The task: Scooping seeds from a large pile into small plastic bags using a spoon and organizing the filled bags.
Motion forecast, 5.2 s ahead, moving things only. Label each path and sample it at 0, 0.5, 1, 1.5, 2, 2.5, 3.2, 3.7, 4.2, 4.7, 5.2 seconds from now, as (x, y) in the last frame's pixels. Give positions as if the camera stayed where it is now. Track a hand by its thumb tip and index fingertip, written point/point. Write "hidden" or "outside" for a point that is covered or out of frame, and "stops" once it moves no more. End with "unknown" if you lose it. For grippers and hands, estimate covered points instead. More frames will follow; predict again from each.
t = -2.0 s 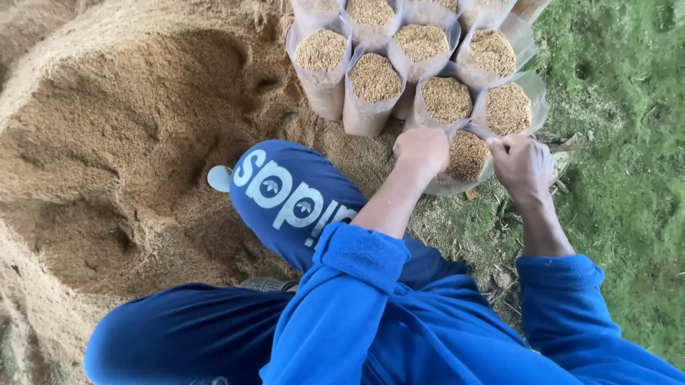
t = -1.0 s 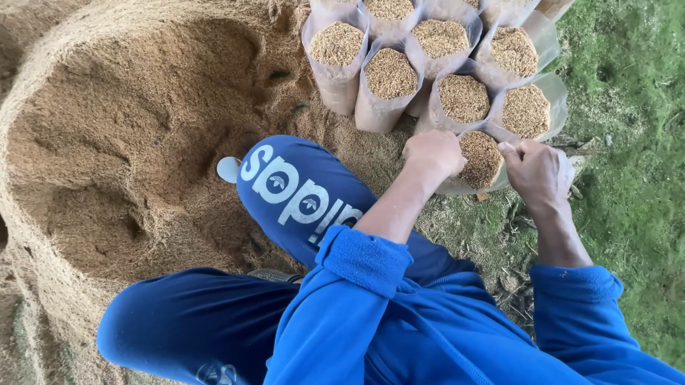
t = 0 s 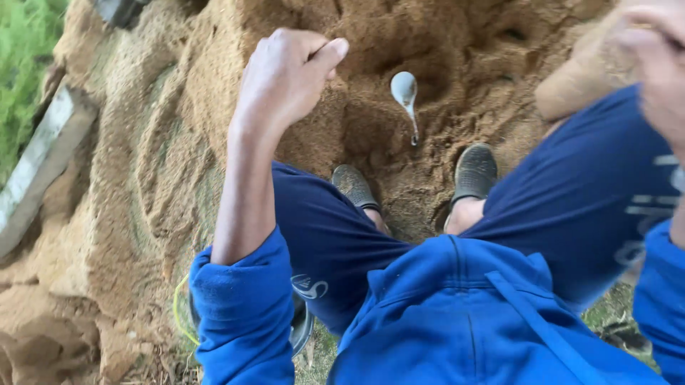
clear plastic bag: hidden hidden (234, 287) (234, 287) (234, 287) (253, 268) (245, 264) (189, 252) (214, 90) (373, 120) (357, 110)
left hand: (339, 45)/(329, 82) (234, 124)/(242, 122) (259, 247)/(256, 234) (267, 257)/(266, 247) (248, 246)/(241, 238) (260, 260)/(264, 261) (210, 267)/(218, 270) (130, 300)/(131, 307) (156, 126)/(153, 131) (351, 115)/(350, 126) (360, 122)/(330, 90)
right hand: (630, 36)/(626, 21) (401, 65)/(388, 55) (425, 98)/(418, 88) (428, 95)/(423, 84) (430, 98)/(424, 89) (429, 96)/(424, 88) (420, 97)/(416, 90) (422, 101)/(414, 92) (350, 73)/(343, 59) (367, 97)/(379, 66) (366, 99)/(366, 109)

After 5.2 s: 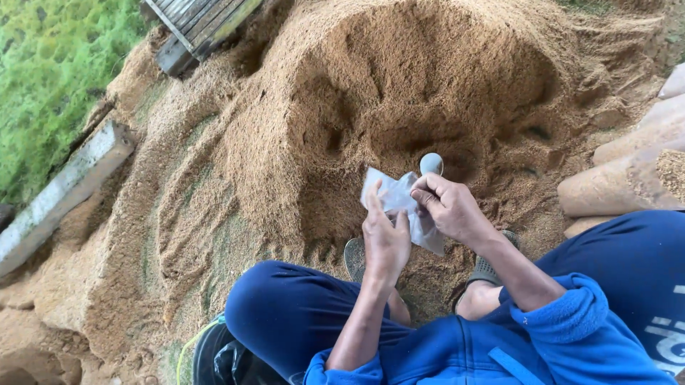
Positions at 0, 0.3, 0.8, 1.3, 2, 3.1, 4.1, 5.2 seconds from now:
white plastic spoon: (431, 166) (431, 166) (431, 166) (435, 180) (478, 141) (432, 145) (438, 157) (402, 179)
clear plastic bag: (405, 205) (410, 214) (409, 236) (394, 210) (380, 143) (385, 222) (400, 210) (398, 236)
left hand: (405, 215)/(378, 181) (381, 221)/(361, 179) (382, 221)/(383, 198) (376, 221)/(380, 210) (382, 210)/(391, 203) (390, 208)/(394, 194) (399, 212)/(395, 188) (389, 241)/(388, 199)
right hand: (411, 193)/(410, 202) (441, 186)/(442, 188) (419, 185)/(421, 191) (437, 212)/(442, 206) (483, 161)/(482, 160) (455, 156)/(455, 143) (475, 162)/(477, 160) (432, 200)/(434, 200)

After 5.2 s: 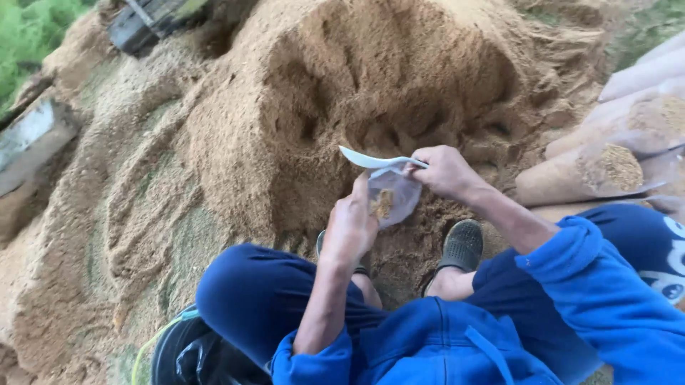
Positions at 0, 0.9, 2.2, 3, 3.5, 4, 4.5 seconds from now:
white plastic spoon: (377, 161) (380, 166) (392, 164) (399, 131) (400, 172) (404, 132) (424, 145)
clear plastic bag: (393, 196) (386, 208) (394, 199) (390, 194) (391, 201) (384, 192) (382, 189)
left hand: (370, 217)/(368, 175) (350, 217)/(345, 207) (353, 203)/(361, 202) (377, 207)/(356, 185) (372, 204)/(357, 183) (362, 210)/(356, 190) (351, 211)/(351, 192)
right hand: (408, 179)/(410, 180) (416, 180)/(415, 181) (396, 165)/(394, 163) (427, 135)/(419, 137) (434, 176)/(420, 168) (437, 129)/(435, 131) (440, 159)/(437, 156)

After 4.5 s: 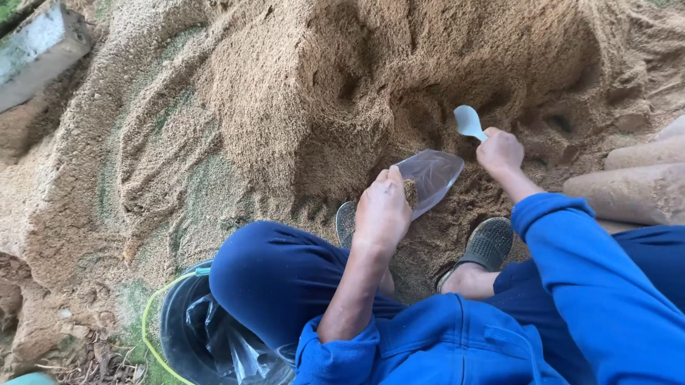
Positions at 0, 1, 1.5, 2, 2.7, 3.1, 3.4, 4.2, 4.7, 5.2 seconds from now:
white plastic spoon: (470, 125) (441, 117) (464, 129) (452, 141) (422, 149) (412, 155) (415, 157) (415, 157) (420, 150) (443, 120)
clear plastic bag: (430, 180) (436, 180) (436, 180) (429, 178) (423, 190) (422, 192) (420, 194) (418, 193) (422, 191) (412, 191)
left hand: (390, 198)/(392, 175) (404, 196)/(404, 182) (400, 187)/(401, 166) (413, 177)/(401, 169) (405, 207)/(410, 203) (404, 187)/(389, 177) (383, 175)/(378, 159) (385, 187)/(380, 180) (425, 201)/(406, 209) (408, 224)/(385, 199)
right hand: (485, 144)/(481, 140) (467, 133)/(462, 123) (504, 145)/(488, 132) (502, 148)/(495, 144) (447, 182)/(446, 173) (442, 184)/(439, 168) (444, 184)/(441, 164) (443, 182)/(443, 162) (448, 171)/(446, 158) (470, 128)/(473, 148)

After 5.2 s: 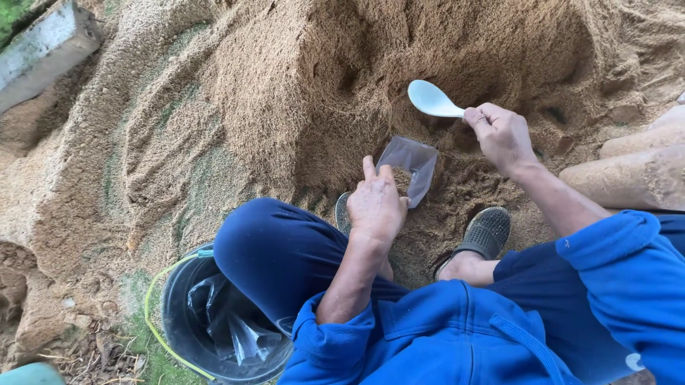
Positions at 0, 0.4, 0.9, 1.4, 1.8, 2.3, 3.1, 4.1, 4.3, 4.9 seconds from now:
white plastic spoon: (439, 103) (461, 103) (427, 123) (435, 98) (455, 91) (428, 129) (449, 143) (473, 98) (461, 114) (493, 94)
clear plastic bag: (409, 171) (408, 165) (408, 157) (412, 160) (416, 161) (420, 160) stops
left hand: (405, 203)/(383, 179) (392, 185)/(364, 148) (390, 177)/(368, 156) (386, 161)/(380, 177) (382, 149)/(382, 160) (390, 149)/(392, 155) (389, 152)/(387, 160) (389, 145)/(391, 152) (390, 145)/(393, 151) (395, 150)/(395, 156)
right hand: (464, 110)/(467, 131) (478, 126)/(478, 126) (430, 129)/(427, 125) (450, 115)/(448, 111) (487, 105)/(475, 102) (476, 138)/(468, 133) (456, 156)/(450, 152) (503, 110)/(489, 103) (498, 132)/(480, 120) (515, 117)/(511, 114)

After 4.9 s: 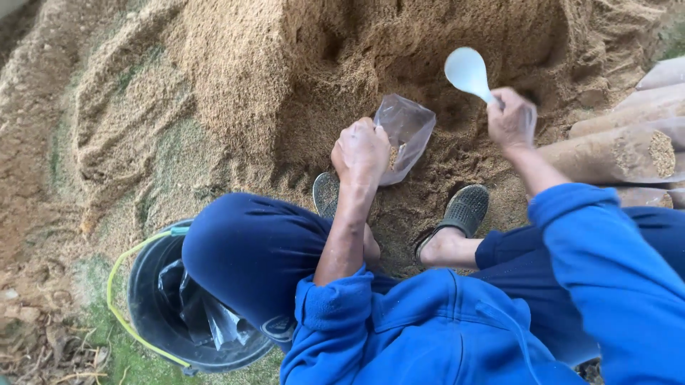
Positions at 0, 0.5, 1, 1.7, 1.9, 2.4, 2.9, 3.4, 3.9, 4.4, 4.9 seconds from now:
white plastic spoon: (472, 77) (447, 135) (429, 148) (458, 88) (427, 110) (433, 94) (463, 106) (417, 121) (425, 100) (450, 89) (421, 107)
right hand: (492, 101)/(489, 98) (453, 161)/(446, 154) (433, 156)/(429, 150) (487, 108)/(477, 97) (467, 129)/(456, 121) (472, 117)/(464, 109) (477, 127)/(473, 124) (419, 130)/(411, 124) (442, 116)/(438, 106) (485, 109)/(472, 97) (465, 117)/(464, 114)

